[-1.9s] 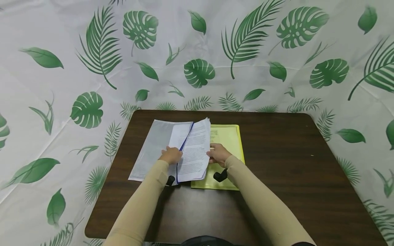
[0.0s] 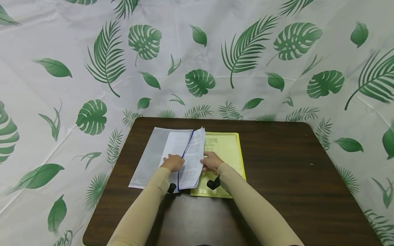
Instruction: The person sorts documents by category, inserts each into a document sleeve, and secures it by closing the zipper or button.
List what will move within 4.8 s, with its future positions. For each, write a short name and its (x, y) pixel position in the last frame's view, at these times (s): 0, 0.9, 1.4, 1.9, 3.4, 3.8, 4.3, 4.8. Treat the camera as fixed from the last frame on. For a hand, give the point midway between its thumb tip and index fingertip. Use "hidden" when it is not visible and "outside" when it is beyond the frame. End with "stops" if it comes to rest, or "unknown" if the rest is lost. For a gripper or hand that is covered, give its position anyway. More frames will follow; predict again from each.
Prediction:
stack of white printed papers: (183, 159) (181, 159) (179, 159) (176, 159) (172, 158) (171, 158) (170, 158) (167, 159)
right hand: (200, 158) (199, 158) (197, 158) (196, 158) (192, 158) (192, 158) (190, 158) (189, 159)

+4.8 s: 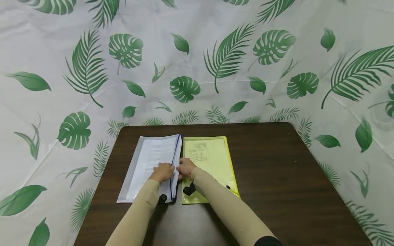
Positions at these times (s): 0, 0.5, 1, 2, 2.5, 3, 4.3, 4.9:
clear document sleeve with blue zipper: (151, 167) (151, 168) (152, 167) (155, 168) (157, 169) (155, 168) (153, 173) (150, 175)
right hand: (177, 165) (177, 167) (176, 167) (181, 163) (179, 162) (180, 156) (180, 142) (181, 145)

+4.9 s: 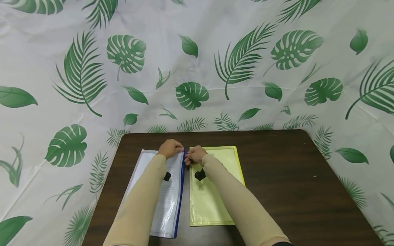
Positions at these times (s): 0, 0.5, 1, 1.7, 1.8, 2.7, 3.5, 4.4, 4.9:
right hand: (187, 156) (187, 162) (185, 169) (185, 174) (185, 176) (187, 185) (187, 195) (188, 207) (189, 214)

